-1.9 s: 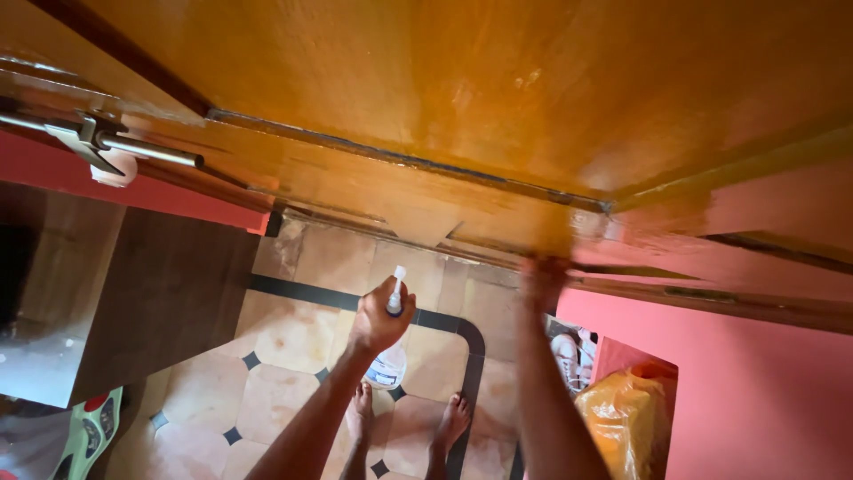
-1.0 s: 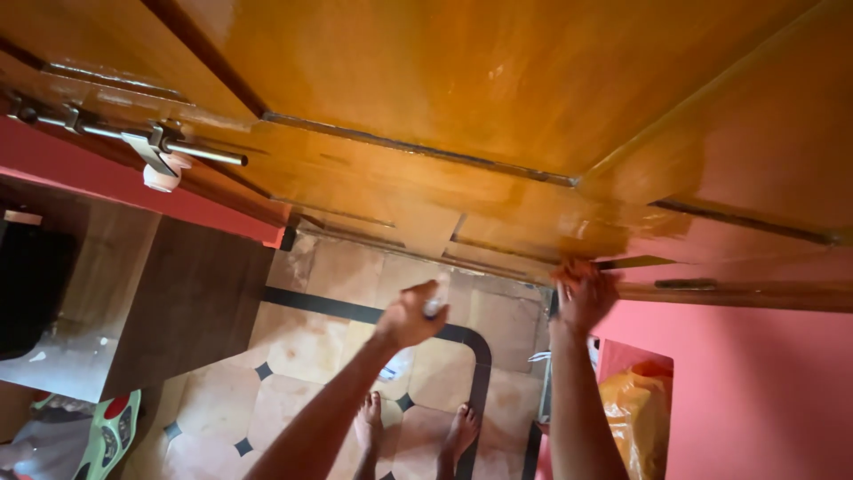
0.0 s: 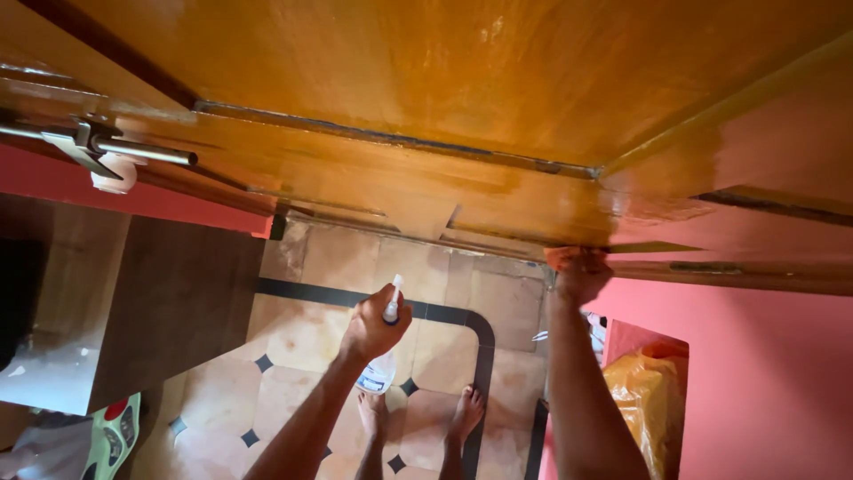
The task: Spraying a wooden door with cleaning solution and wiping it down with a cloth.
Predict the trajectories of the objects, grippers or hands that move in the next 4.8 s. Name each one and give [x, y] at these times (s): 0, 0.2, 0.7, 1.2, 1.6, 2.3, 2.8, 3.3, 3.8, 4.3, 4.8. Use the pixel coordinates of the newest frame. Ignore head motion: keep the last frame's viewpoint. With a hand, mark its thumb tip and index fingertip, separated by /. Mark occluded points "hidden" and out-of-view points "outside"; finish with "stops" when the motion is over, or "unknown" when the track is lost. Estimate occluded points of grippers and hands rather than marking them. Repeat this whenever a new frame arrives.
clear spray bottle: [382, 349] [396, 349] [449, 348] [451, 318] [452, 299] [446, 281] stops
orange cloth: [573, 259] [534, 253] [582, 329] [567, 289] [555, 257] [510, 247] [468, 245] [488, 251] [530, 251] [483, 249] [542, 248]
left hand: [407, 305]/[395, 306] [423, 311]/[410, 309] [481, 318]/[469, 314] [473, 295]/[464, 294] [466, 284]/[459, 282] [461, 267]/[453, 265] [450, 264]/[442, 262] [453, 264]/[445, 262] stops
right hand: [585, 250]/[594, 257] [527, 250]/[541, 244] [598, 331]/[596, 316] [574, 291]/[588, 296] [552, 255]/[566, 256] [493, 242]/[509, 241] [456, 250]/[458, 238] [485, 261]/[481, 247] [527, 250]/[535, 246] [486, 255]/[484, 245] [540, 254]/[543, 246]

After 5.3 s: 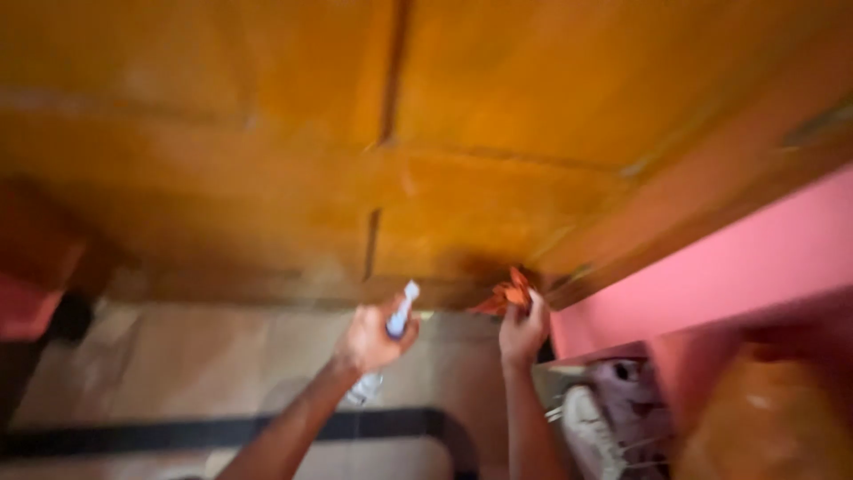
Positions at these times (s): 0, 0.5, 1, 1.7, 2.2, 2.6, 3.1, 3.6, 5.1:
clear spray bottle: [382, 352] [665, 257] [628, 274] [549, 328] [504, 374] [481, 378] [487, 354] [617, 263] [540, 305]
orange cloth: [507, 293] outside outside [674, 257] [621, 316] [579, 298] [607, 300] outside [756, 227]
left hand: [415, 321]/[406, 311] [788, 209]/[769, 188] [740, 231]/[716, 209] [622, 299]/[606, 284] [556, 346]/[551, 326] [530, 345]/[517, 332] [545, 329]/[538, 305] [739, 219]/[698, 207] [618, 266]/[592, 259]
right hand: [513, 297]/[522, 287] outside outside [653, 281]/[672, 258] [627, 338]/[644, 312] [565, 308]/[576, 293] [619, 311]/[635, 292] outside [715, 237]/[768, 216]

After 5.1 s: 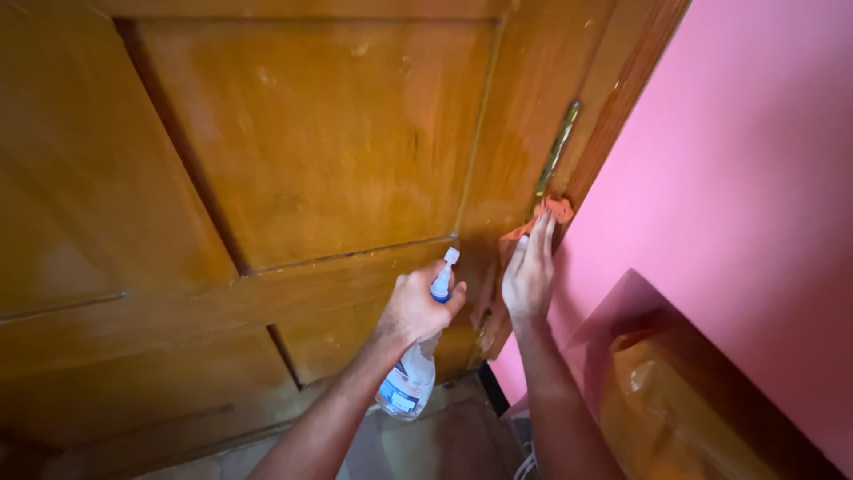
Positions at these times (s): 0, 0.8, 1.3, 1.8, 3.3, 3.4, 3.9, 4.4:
clear spray bottle: [420, 344] [370, 439] outside outside outside outside outside outside
orange cloth: [544, 219] [470, 328] [413, 375] [407, 386] [291, 474] [309, 464] [437, 410] [315, 473]
left hand: [462, 287]/[445, 290] [397, 380]/[383, 381] [347, 427]/[337, 429] [334, 456]/[326, 447] outside outside outside outside
right hand: [523, 236]/[547, 208] [487, 309]/[501, 293] [416, 375]/[418, 353] [399, 384]/[406, 378] [304, 469]/[322, 450] [339, 448]/[349, 442] [439, 399]/[443, 401] [325, 462]/[326, 455]

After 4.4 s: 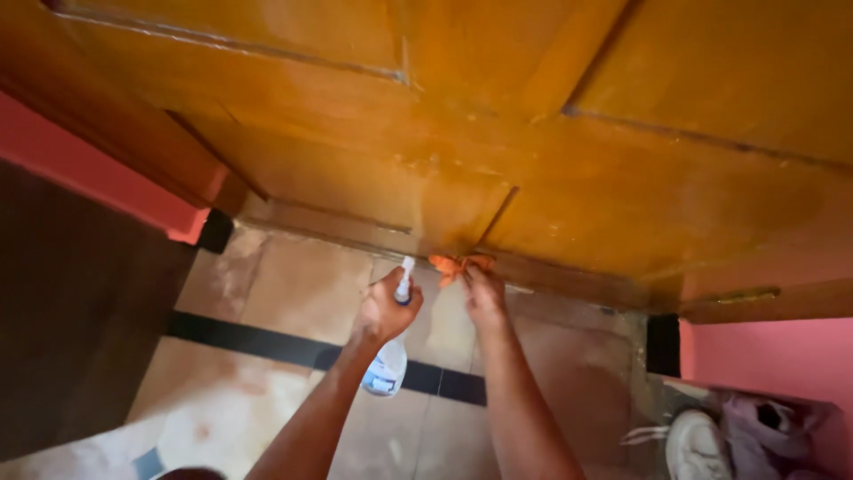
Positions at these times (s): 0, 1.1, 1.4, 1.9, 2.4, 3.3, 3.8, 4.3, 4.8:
clear spray bottle: [392, 339] hidden hidden hidden hidden outside outside [4, 103] [27, 59]
orange cloth: [458, 267] [262, 316] hidden outside outside outside hidden outside outside
right hand: [471, 266]/[474, 261] [540, 286]/[352, 256] unknown

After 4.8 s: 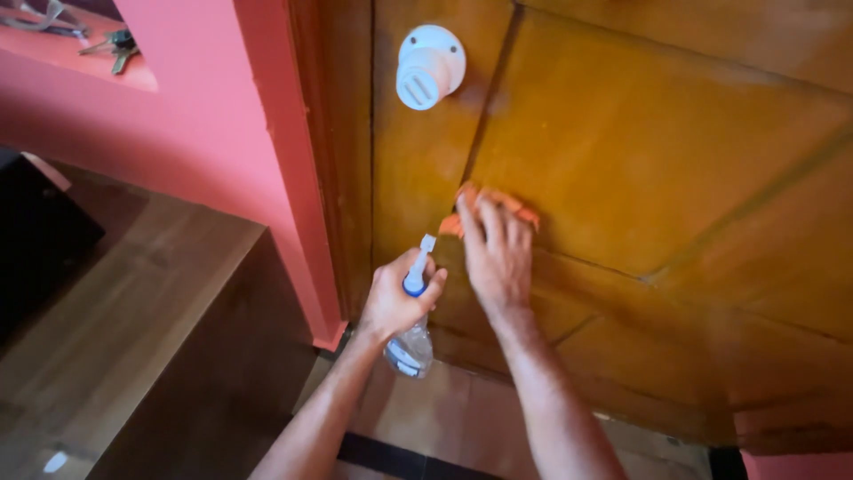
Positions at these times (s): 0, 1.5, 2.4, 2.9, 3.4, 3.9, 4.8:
clear spray bottle: [412, 317] [359, 375] [387, 393] [408, 406] [403, 410] [392, 410] [375, 417]
orange cloth: [490, 209] [470, 295] [452, 318] [448, 335] [436, 339] [523, 368] [464, 339]
left hand: [443, 273]/[428, 280] [380, 325]/[368, 330] [403, 346]/[394, 349] [423, 365]/[417, 363] [419, 366]/[411, 367] [408, 364]/[401, 362] [388, 369]/[382, 368]
right hand: [478, 231]/[470, 197] [476, 314]/[474, 299] [447, 334]/[457, 318] [454, 351]/[460, 343] [437, 355]/[435, 335] [531, 363]/[531, 362] [467, 363]/[452, 340]

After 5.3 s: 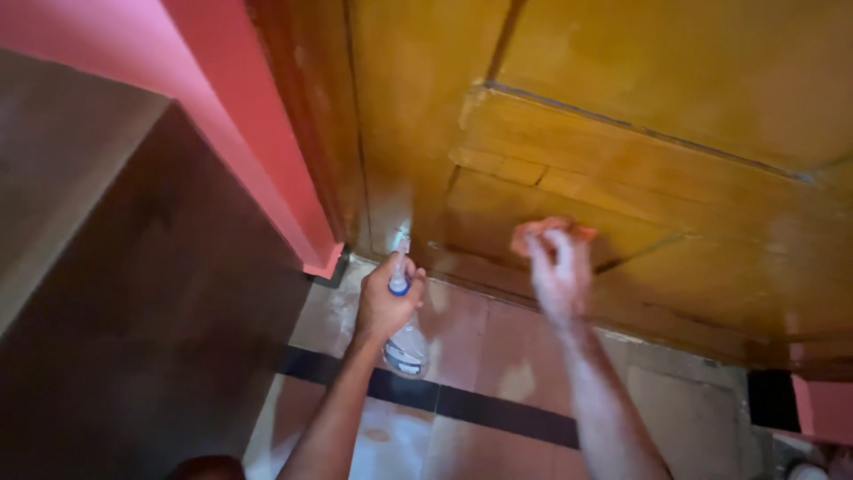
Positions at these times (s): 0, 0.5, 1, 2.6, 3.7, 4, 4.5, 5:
clear spray bottle: [403, 320] [410, 326] [395, 332] [386, 341] [395, 248] [378, 239] [294, 217] [277, 248]
orange cloth: [552, 235] [572, 259] [557, 290] [527, 287] [538, 79] [579, 79] [390, 1] [374, 126]
left hand: [423, 273]/[411, 277] [432, 279]/[420, 284] [414, 284]/[406, 285] [398, 294]/[387, 299] [427, 193]/[413, 194] [407, 172]/[392, 178] [320, 135]/[302, 148] [295, 170]/[281, 179]
right hand: [534, 237]/[547, 232] [560, 261]/[558, 253] [558, 293]/[564, 283] [533, 323]/[521, 309] [525, 109]/[530, 76] [565, 99]/[571, 68] outside [383, 194]/[371, 160]

